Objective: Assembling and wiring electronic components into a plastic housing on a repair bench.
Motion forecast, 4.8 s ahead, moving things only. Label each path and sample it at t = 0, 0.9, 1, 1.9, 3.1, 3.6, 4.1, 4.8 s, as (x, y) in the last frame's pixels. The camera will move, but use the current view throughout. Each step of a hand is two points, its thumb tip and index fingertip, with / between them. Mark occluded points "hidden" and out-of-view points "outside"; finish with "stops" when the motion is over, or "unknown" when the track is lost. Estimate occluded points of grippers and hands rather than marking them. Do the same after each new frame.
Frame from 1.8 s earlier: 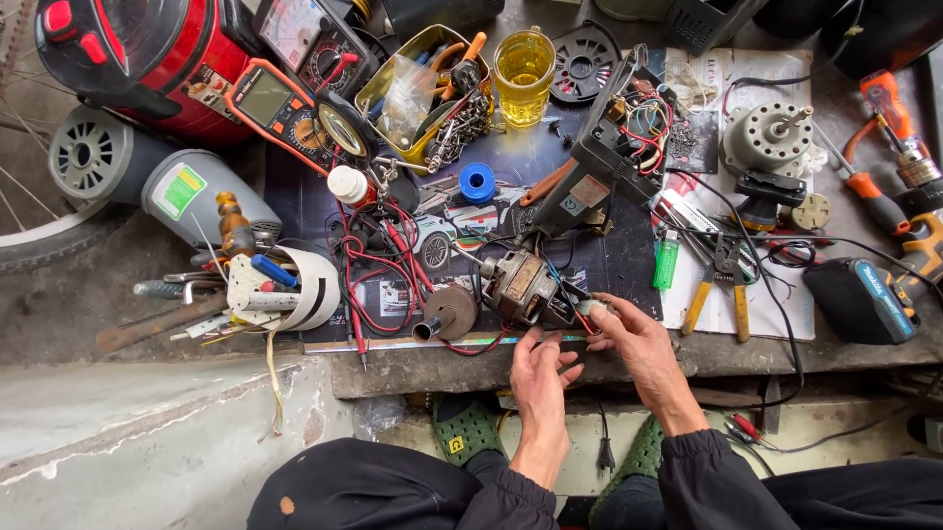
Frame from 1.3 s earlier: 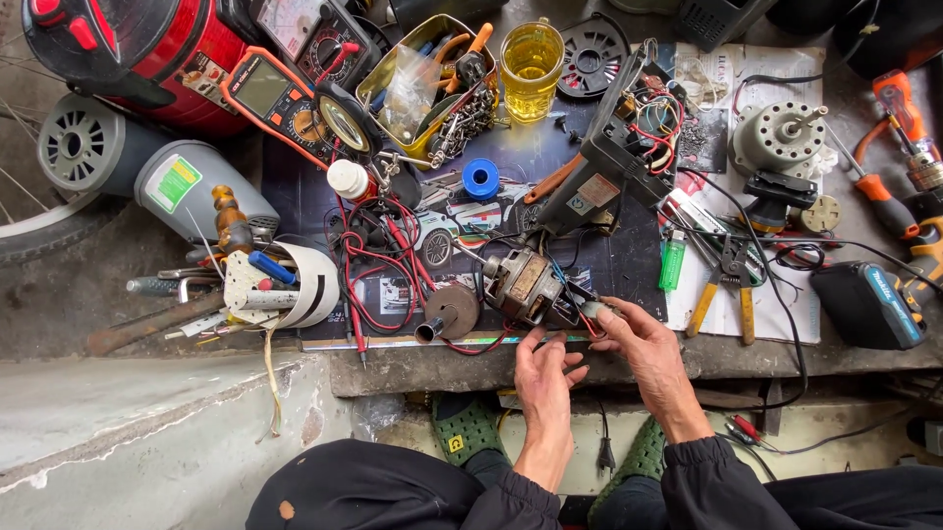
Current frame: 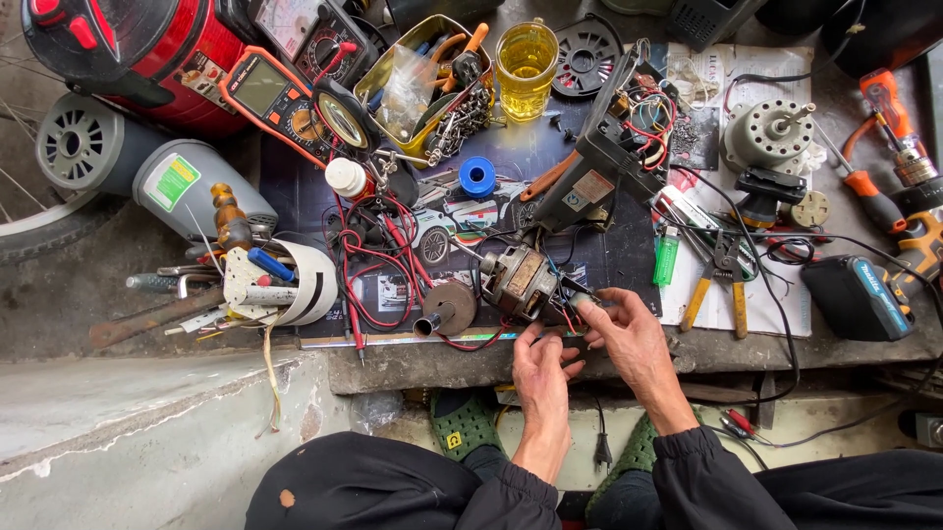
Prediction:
metal fan motor with shaft: (522, 281) (522, 281) (522, 281) (526, 283) (598, 309) (607, 312) (623, 293) (593, 294)
dark gray plastic fan base housing with wiring: (607, 149) (607, 149) (607, 149) (607, 149) (596, 144) (591, 149) (592, 147) (589, 140)
small round silver motor with red wires: (581, 302) (573, 297) (576, 297) (577, 297) (623, 291) (629, 277) (636, 261) (616, 278)
left hand: (553, 342)/(541, 325) (542, 346)/(532, 325) (534, 345)/(517, 322) (512, 291)/(493, 299) (605, 363)/(602, 354) (606, 371)/(584, 373) (676, 341)/(616, 259) (648, 323)/(594, 249)
right hand: (581, 303)/(594, 296) (586, 300)/(592, 296) (588, 299)/(591, 298) (582, 298)/(575, 277) (626, 273)/(632, 274) (623, 270)/(633, 275) (642, 260)/(629, 249) (651, 305)/(648, 271)

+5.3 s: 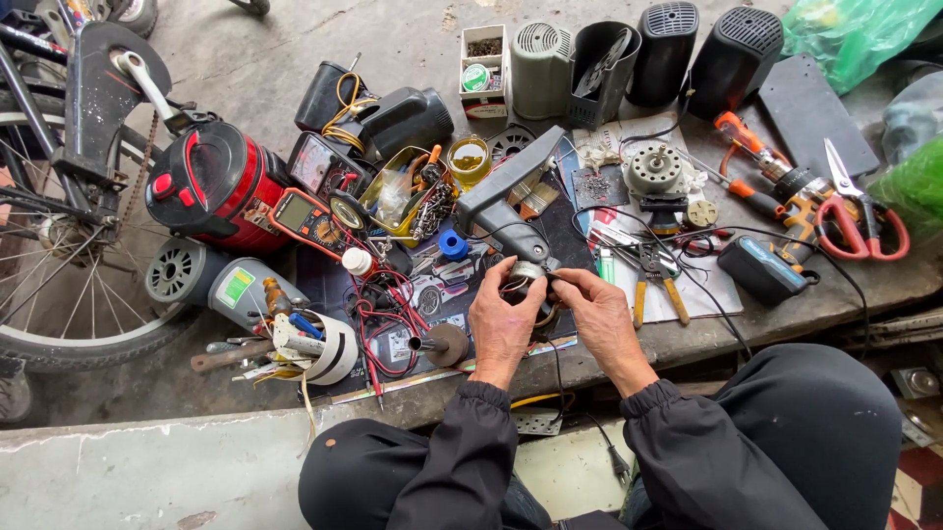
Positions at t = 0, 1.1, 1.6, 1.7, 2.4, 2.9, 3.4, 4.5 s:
small round silver motor with red wires: (526, 274) (516, 275) (512, 277) (509, 278) (512, 280) (498, 279) stops
left hand: (548, 281)/(517, 261) (543, 281)/(502, 267) (533, 280)/(498, 270) (533, 283)/(499, 271) (502, 275)/(496, 265) (486, 277)/(482, 264) (479, 276)/(478, 267) (517, 292)/(475, 270)
right hand: (556, 284)/(551, 270) (546, 287)/(539, 274) (545, 289)/(537, 277) (543, 290)/(536, 278) (567, 293)/(559, 269) (515, 325)/(538, 283) (503, 329)/(529, 281) (504, 329)/(528, 283)

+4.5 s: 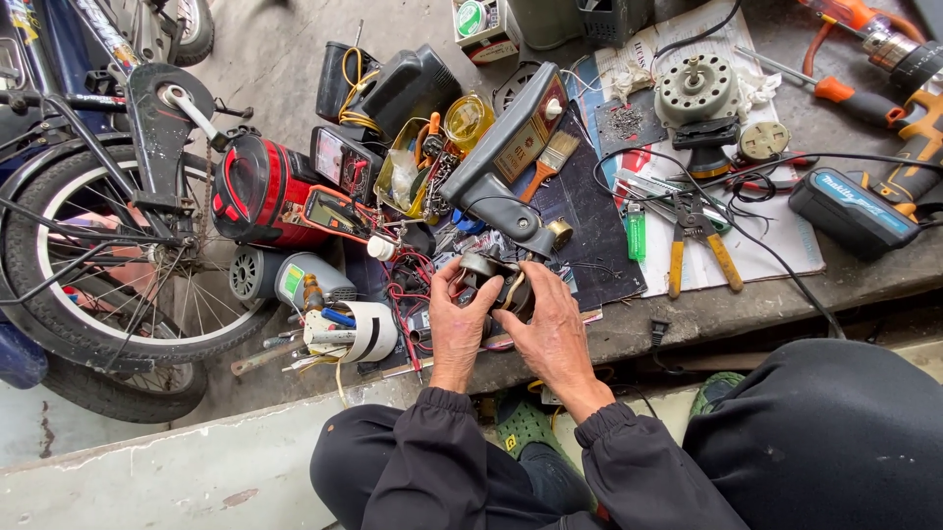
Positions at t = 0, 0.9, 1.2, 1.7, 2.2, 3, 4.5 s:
metal fan motor with shaft: (502, 291) (504, 290) (504, 290) (526, 290) (550, 299) (576, 303) (546, 298)
dark gray plastic fan base housing with wiring: (498, 163) (495, 162) (494, 164) (497, 166) (500, 175) (540, 177) (577, 169)
small round silver motor with red wires: (476, 266) (475, 265) (475, 264) (513, 263) (566, 264) (616, 279) (594, 301)
left hand: (499, 281)/(460, 258) (489, 271)/(467, 252) (490, 271)/(465, 252) (527, 275)/(492, 251) (496, 338)/(508, 323) (536, 289)/(560, 301) (524, 293)/(514, 305)
right hand: (494, 319)/(519, 266) (496, 319)/(521, 266) (497, 320)/(522, 267) (522, 321)/(549, 267) (560, 317)/(569, 291) (609, 345)/(602, 297) (597, 313)/(609, 296)

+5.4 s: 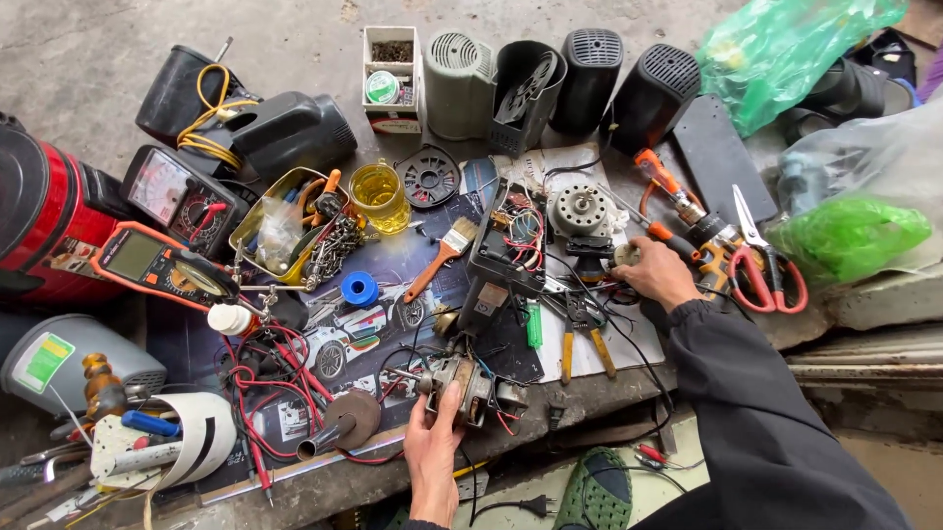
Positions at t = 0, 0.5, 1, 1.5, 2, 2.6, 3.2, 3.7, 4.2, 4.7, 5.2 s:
small round silver motor with red wires: (510, 395) (510, 395) (510, 395) (510, 395) (510, 395) (510, 395) (510, 395) (512, 396) (530, 400) (536, 405) (543, 405)
small round brass motor with wires: (628, 253) (674, 227) (666, 229) (658, 247) (646, 264) (639, 270) stops
small round brass motor: (445, 321) (445, 321) (445, 321) (445, 321) (445, 321) (445, 321) (445, 321) (441, 325) (431, 328) (436, 312) (418, 306)
left hand: (454, 386)/(423, 395) (454, 388)/(422, 395) (452, 393)/(421, 396) (450, 395)/(422, 397) (447, 393)/(422, 396) (440, 396)/(420, 398) (440, 339)/(421, 319) (446, 339)/(430, 327) (436, 335)/(427, 333) (435, 330)/(419, 312) (418, 323)/(409, 312)
right hand: (614, 271)/(624, 253) (655, 243)/(675, 218) (649, 253)/(674, 220) (645, 269)/(669, 236) (633, 279)/(654, 252) (616, 274)/(632, 246) (532, 426)/(542, 390) (524, 411)/(526, 384) (543, 420)/(546, 400) (544, 425)/(549, 407) (550, 428)/(556, 401)

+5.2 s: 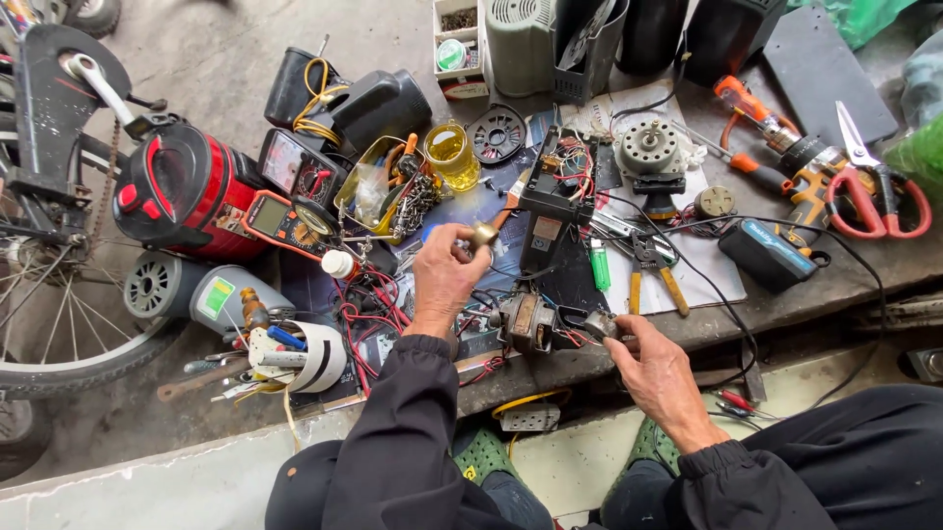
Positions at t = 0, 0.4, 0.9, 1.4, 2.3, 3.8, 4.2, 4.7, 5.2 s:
small round silver motor with red wires: (600, 324) (602, 332) (604, 339) (606, 359) (621, 346) (609, 300) stops
small round brass motor: (482, 237) (488, 281) (555, 317) (566, 328) (565, 373) (569, 301) stops
left hand: (481, 252)/(473, 242) (478, 279)/(477, 272) (545, 342)/(542, 315) (560, 341)/(554, 319) (579, 390)/(572, 360) (585, 313)/(583, 291) (584, 307)/(582, 289) stops
right hand: (605, 344)/(614, 323) (608, 346)/(614, 328) (616, 360)/(616, 330) (636, 341)/(621, 330) (619, 361)/(623, 325) (613, 314)/(599, 263) (618, 311)/(605, 254) (615, 307)/(605, 253) (624, 316)/(616, 259)

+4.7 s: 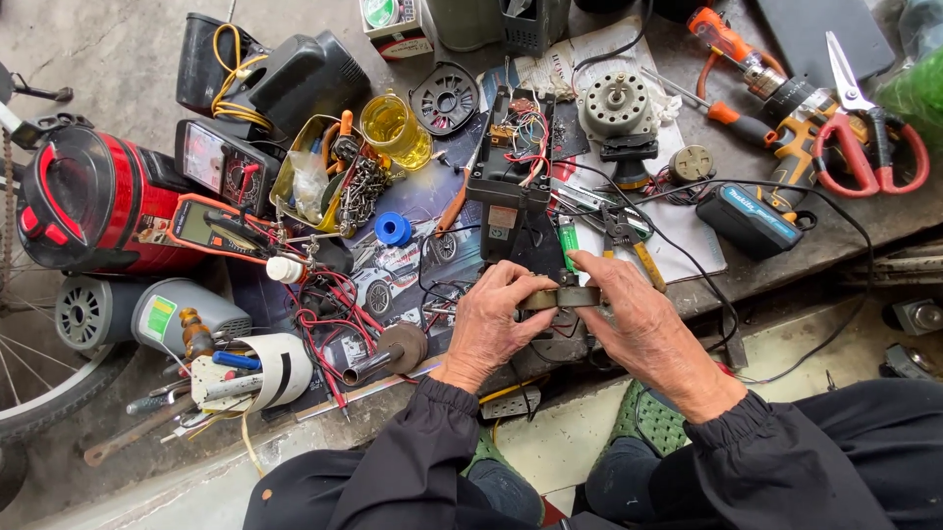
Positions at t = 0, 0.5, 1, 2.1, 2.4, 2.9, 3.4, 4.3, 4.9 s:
metal fan motor with shaft: hidden hidden hidden (506, 317) (503, 319) (489, 335) (478, 342) (490, 335) (486, 339)
dark gray plastic fan base housing with wiring: (510, 175) (510, 175) (510, 175) (510, 175) (510, 181) (476, 190) (485, 199) (510, 203) (507, 206)
small round silver motor with red wires: (578, 297) (580, 295) (597, 293) (621, 302) (612, 313) (590, 281) (566, 288) (554, 278) (572, 312)
small round brass motor: (539, 299) (540, 296) (539, 273) (591, 252) stops
left hand: (553, 309)/(548, 288) (556, 305)/(551, 286) (551, 287)/(551, 267) (498, 333)/(510, 333) (494, 319)/(505, 327) (447, 330)/(489, 349) (449, 343)/(482, 353) (481, 342)/(494, 345) (478, 344)/(490, 351)
right hand: (584, 309)/(567, 254) (595, 315)/(581, 255) (608, 310)/(597, 268) (615, 310)/(634, 293) (611, 315)/(632, 299) (588, 293)/(612, 265) (563, 300)/(590, 275) (554, 292)/(570, 263) (573, 330)/(591, 303)

